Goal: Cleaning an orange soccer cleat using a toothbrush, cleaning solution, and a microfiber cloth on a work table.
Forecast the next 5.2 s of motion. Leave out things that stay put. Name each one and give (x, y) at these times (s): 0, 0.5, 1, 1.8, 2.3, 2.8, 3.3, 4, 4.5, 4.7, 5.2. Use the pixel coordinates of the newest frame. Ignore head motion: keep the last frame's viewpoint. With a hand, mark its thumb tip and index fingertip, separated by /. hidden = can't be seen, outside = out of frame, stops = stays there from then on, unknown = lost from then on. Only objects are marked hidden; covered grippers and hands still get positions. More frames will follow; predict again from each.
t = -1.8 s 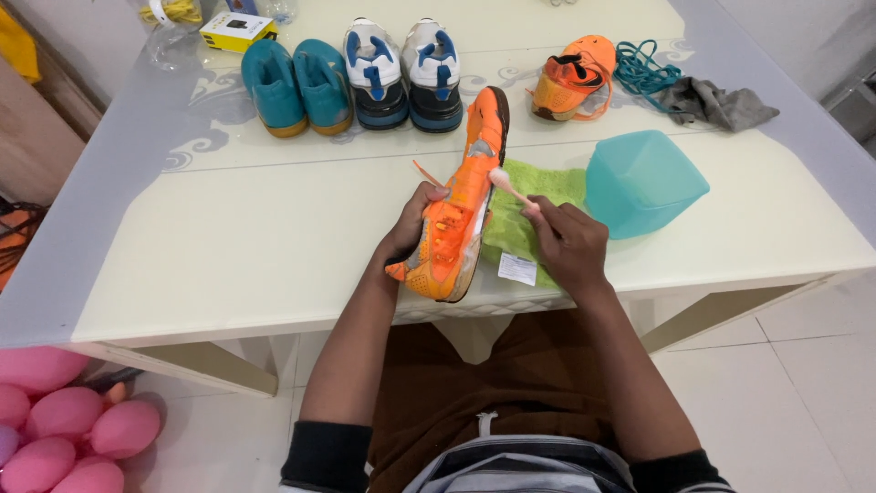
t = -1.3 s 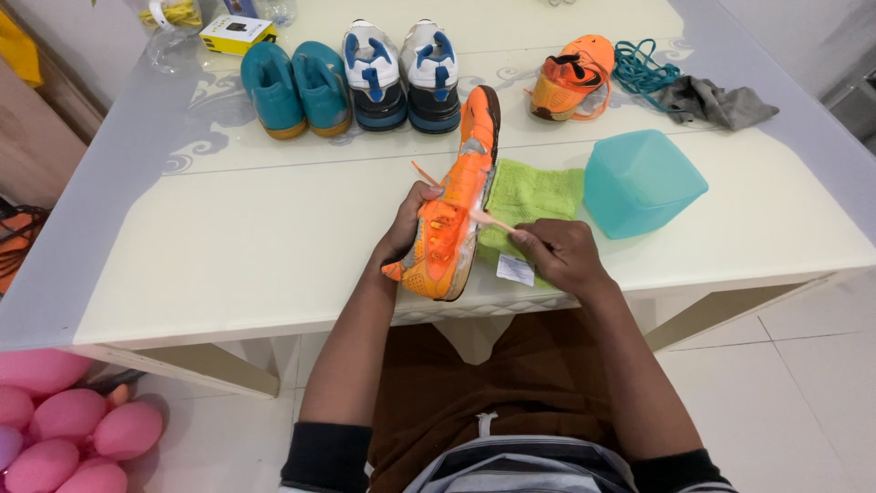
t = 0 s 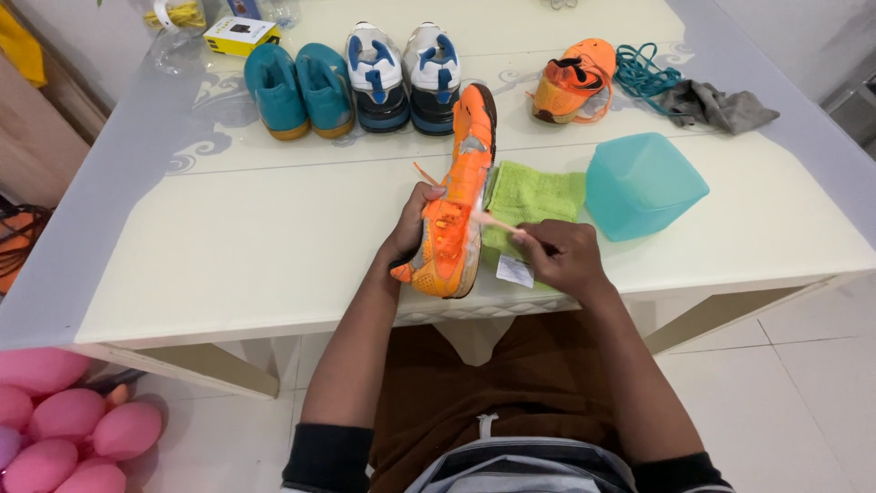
pale pink toothbrush: (511, 230) (509, 234) (510, 226) (510, 239) (511, 225) (512, 231) (507, 238) (527, 179) (518, 180) (512, 199) (515, 211)
right hand: (515, 235)/(512, 232) (514, 238)/(512, 236) (516, 235)/(515, 232) (516, 242)/(515, 243) (515, 234)/(517, 234) (515, 236)/(514, 237) (514, 239)/(511, 239) (535, 195)/(527, 192) (522, 202)/(521, 199) (514, 218)/(513, 216) (528, 221)/(530, 219)

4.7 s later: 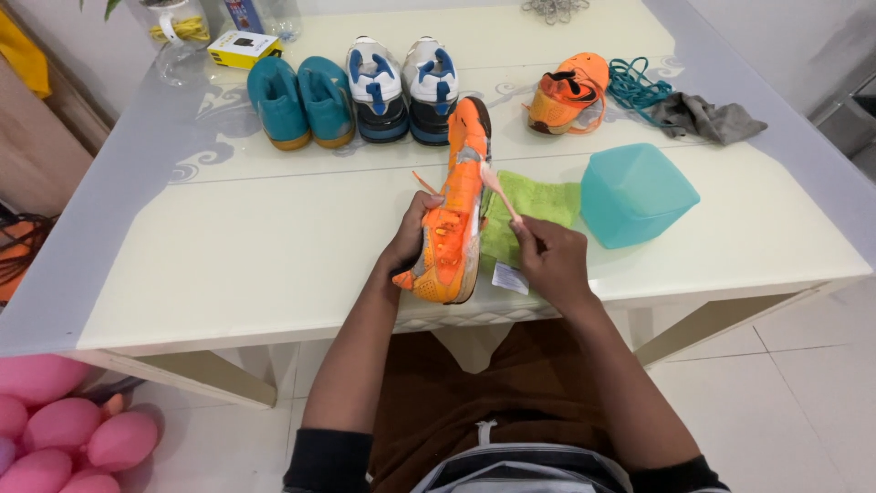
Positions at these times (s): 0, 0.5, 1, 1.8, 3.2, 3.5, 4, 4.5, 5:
pale pink toothbrush: (509, 207) (512, 218) (511, 206) (509, 209) (502, 225) (510, 209) (503, 224) (505, 213) (503, 214)
right hand: (511, 225)/(510, 223) (525, 228)/(527, 226) (516, 216)/(510, 215) (517, 219)/(510, 220) (507, 231)/(507, 232) (515, 220)/(514, 217) (512, 230)/(510, 246) (513, 222)/(511, 221) (509, 224)/(507, 225)

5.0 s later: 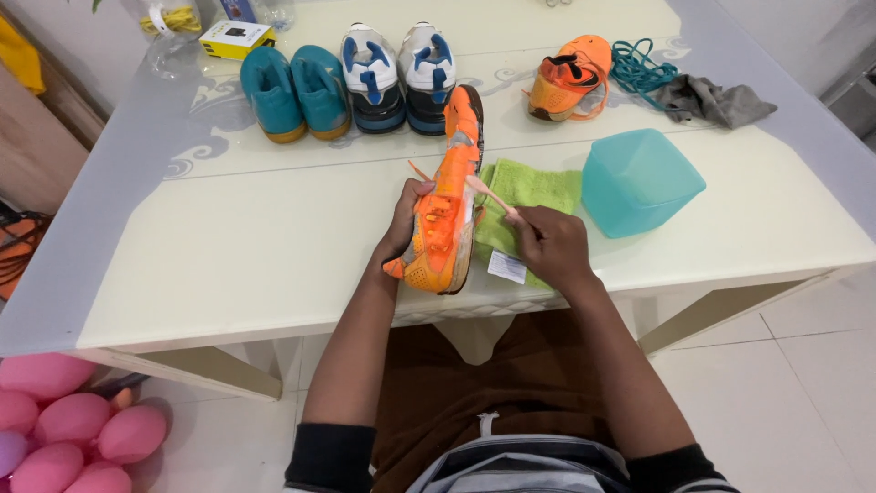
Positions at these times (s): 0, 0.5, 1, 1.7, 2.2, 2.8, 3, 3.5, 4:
orange soccer cleat: (448, 193) (449, 195) (452, 197) (448, 195) (450, 195) (451, 195) (451, 195) (464, 207) (452, 197)
pale pink toothbrush: (502, 204) (502, 200) (507, 199) (498, 207) (503, 215) (503, 214) (507, 209) (523, 188) (504, 215)
left hand: (435, 168)/(476, 192) (444, 168)/(482, 193) (442, 181)/(476, 196) (439, 186)/(477, 198) (437, 179)/(471, 195) (435, 184)/(468, 200) (439, 179)/(476, 195) (445, 200)/(472, 218) (451, 186)/(485, 200)
right hand: (508, 214)/(507, 216) (508, 212)/(508, 208) (512, 208)/(512, 202) (514, 218)/(502, 221) (507, 220)/(507, 219) (511, 220)/(509, 219) (514, 215)/(512, 212) (528, 206)/(529, 190) (512, 222)/(506, 216)

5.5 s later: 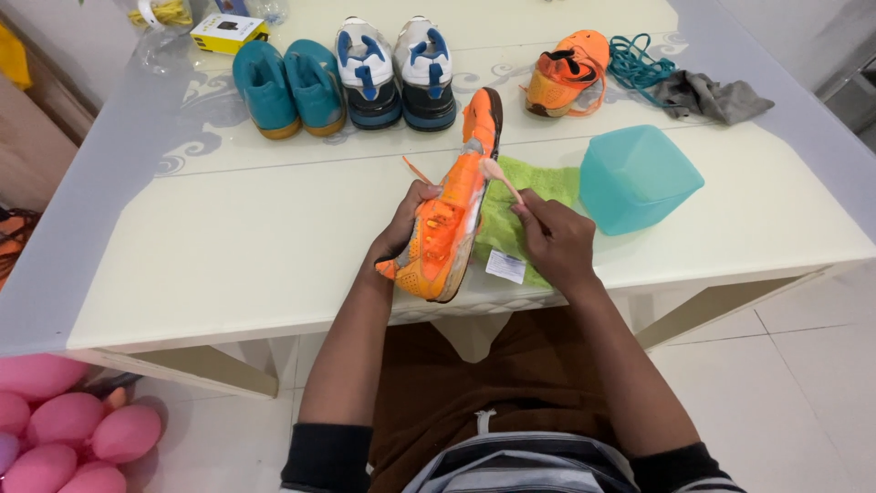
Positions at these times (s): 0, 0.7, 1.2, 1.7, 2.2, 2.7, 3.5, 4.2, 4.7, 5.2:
orange soccer cleat: (453, 199) (447, 195) (453, 200) (445, 190) (440, 183) (442, 182) (442, 180) (451, 184) (448, 179) (445, 177)
pale pink toothbrush: (513, 190) (501, 199) (514, 183) (497, 209) (497, 222) (499, 214) (498, 220) (492, 218) (519, 187) (484, 237)
left hand: (441, 184)/(471, 206) (445, 181)/(484, 197) (443, 188)/(481, 203) (439, 173)/(475, 190) (425, 174)/(458, 190) (428, 172)/(461, 187) (430, 165)/(471, 178) (434, 177)/(456, 180) (440, 177)/(463, 178) (433, 176)/(452, 170)
right hand: (514, 207)/(517, 195) (511, 216)/(504, 205) (518, 205)/(517, 194) (503, 220)/(503, 214) (510, 226)/(496, 220) (509, 219)/(511, 217) (511, 225)/(509, 225) (506, 224)/(504, 222) (530, 202)/(519, 205) (495, 247)/(491, 239)

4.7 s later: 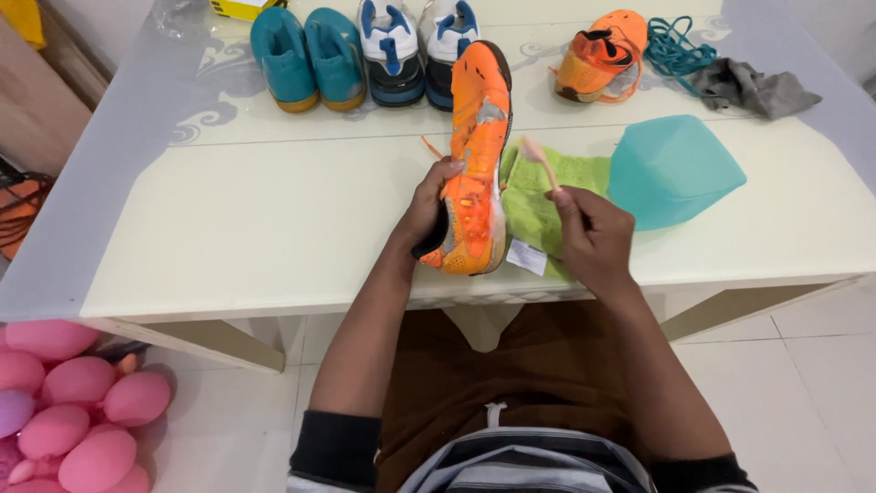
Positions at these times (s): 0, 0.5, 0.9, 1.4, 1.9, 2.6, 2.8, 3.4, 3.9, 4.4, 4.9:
pale pink toothbrush: (550, 175) (509, 227) (508, 218) (519, 197) (515, 222) (518, 219) (530, 198) (522, 215) (518, 222) (523, 208) (522, 228)
right hand: (561, 192)/(549, 195) (521, 237)/(516, 229) (525, 231)/(521, 222) (530, 209)/(523, 202) (523, 230)/(522, 224) (527, 229)/(529, 227) (538, 212)/(539, 210) (530, 226)/(533, 223) (528, 229)/(527, 222) (533, 221)/(535, 221) (526, 235)/(529, 230)

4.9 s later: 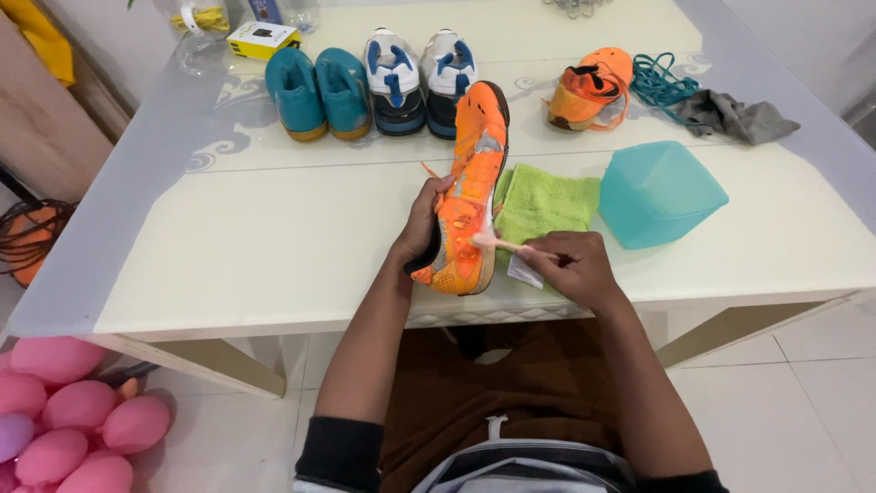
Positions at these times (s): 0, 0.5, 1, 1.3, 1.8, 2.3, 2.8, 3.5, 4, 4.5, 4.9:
pale pink toothbrush: (513, 246) (523, 217) (516, 220) (509, 240) (508, 234) (503, 245) (503, 241) (501, 236) (500, 237) (502, 245) (503, 231)
right hand: (518, 253)/(520, 248) (533, 229)/(534, 233) (523, 233)/(525, 230) (516, 246)/(516, 240) (516, 245)/(509, 233) (513, 247)/(508, 240) (512, 249)/(509, 246) (513, 245)/(509, 237) stops

